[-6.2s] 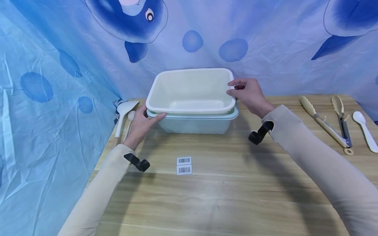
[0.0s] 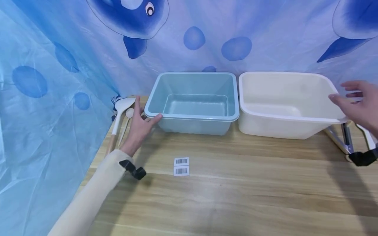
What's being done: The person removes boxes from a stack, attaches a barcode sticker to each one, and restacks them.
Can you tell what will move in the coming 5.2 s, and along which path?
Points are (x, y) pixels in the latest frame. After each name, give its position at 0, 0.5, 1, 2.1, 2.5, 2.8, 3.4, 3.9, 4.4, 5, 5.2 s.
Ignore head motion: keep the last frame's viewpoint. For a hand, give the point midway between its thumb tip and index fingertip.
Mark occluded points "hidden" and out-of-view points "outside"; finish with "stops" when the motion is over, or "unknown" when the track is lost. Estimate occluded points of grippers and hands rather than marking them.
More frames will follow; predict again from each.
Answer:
white barcode sticker: (181, 161) (181, 161) (181, 161) (193, 155) (202, 152) (208, 151) (211, 160) (212, 159) (216, 155) stops
white barcode sticker: (181, 171) (181, 171) (181, 171) (193, 166) (202, 163) (210, 164) (215, 169) (213, 170) (209, 171) (200, 173) (200, 173)
light blue sticker backing sheet: (181, 167) (181, 167) (181, 167) (193, 161) (202, 158) (209, 158) (214, 165) (212, 166) (209, 164) (201, 167) (201, 167)
left hand: (145, 105) (164, 159) (173, 165) (182, 160) (192, 160) (201, 160) (209, 163) (206, 166) (200, 169) (190, 164) (199, 159)
right hand: (338, 88) (254, 154) (200, 167) (195, 161) (207, 158) (209, 157) (209, 162) (212, 161) (218, 154) (220, 151) (217, 152)

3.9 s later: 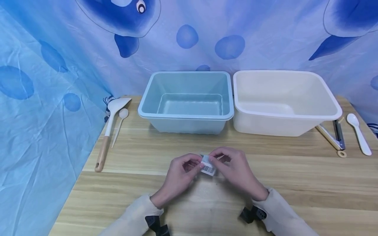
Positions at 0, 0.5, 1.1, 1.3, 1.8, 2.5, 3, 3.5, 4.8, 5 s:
white barcode sticker: (207, 159) (212, 155) (214, 153) (211, 153) (204, 155) (203, 151) (194, 153) (187, 137) (186, 125) (186, 126)
white barcode sticker: (208, 170) (204, 170) (196, 173) stops
light blue sticker backing sheet: (207, 165) (204, 163) (196, 167) stops
left hand: (201, 166) (196, 168) (185, 164) (194, 158) (201, 152) (193, 156) (184, 153) (176, 142) (177, 132) (177, 131)
right hand: (207, 160) (213, 153) (215, 151) (212, 151) (204, 156) (208, 149) (197, 152) (191, 137) (188, 131) (189, 131)

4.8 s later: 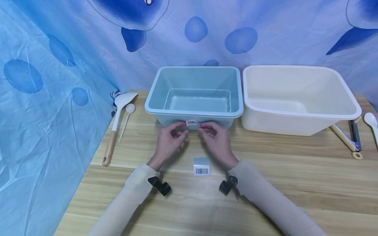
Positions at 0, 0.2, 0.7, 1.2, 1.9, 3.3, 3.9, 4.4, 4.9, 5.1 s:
white barcode sticker: (202, 171) (202, 171) (202, 171) (202, 171) (202, 171) (203, 170) (212, 165) (217, 161) stops
light blue sticker backing sheet: (201, 165) (201, 165) (201, 165) (201, 165) (201, 165) (203, 164) (213, 160) (220, 158) stops
left hand: (184, 129) (184, 129) (186, 129) (189, 129) (189, 136) (195, 170) (205, 164) (214, 161) stops
right hand: (195, 128) (196, 128) (193, 130) (192, 130) (198, 138) (205, 169) (213, 161) (216, 161) stops

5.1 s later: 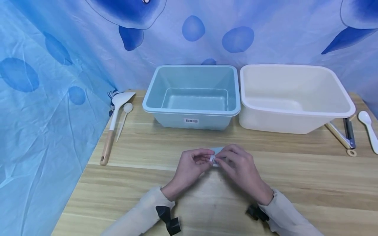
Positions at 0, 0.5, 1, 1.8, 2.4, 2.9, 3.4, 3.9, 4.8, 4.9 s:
white barcode sticker: (213, 159) (213, 166) (215, 165) (217, 164) (218, 165) (220, 148) (239, 146) (267, 140) (282, 125) (282, 124)
light blue sticker backing sheet: (216, 155) (213, 161) (210, 162) (206, 159) stops
left hand: (210, 160) (208, 161) (204, 159) (201, 155) (213, 165) (210, 149) (227, 146) (256, 144) (273, 132) (272, 132)
right hand: (214, 161) (213, 164) (213, 170) (217, 166) (217, 167) (229, 152) (245, 149) (274, 143) (288, 129) (287, 128)

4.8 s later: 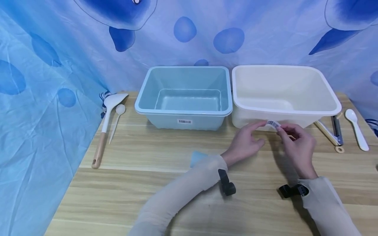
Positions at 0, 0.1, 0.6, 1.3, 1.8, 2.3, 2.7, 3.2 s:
left hand: (265, 131) (264, 131) (263, 130) (262, 131) (267, 133) (269, 132) (265, 134) (211, 120)
right hand: (278, 127) (278, 127) (279, 123) (279, 125) (271, 126) (272, 126) (272, 130) (305, 112)

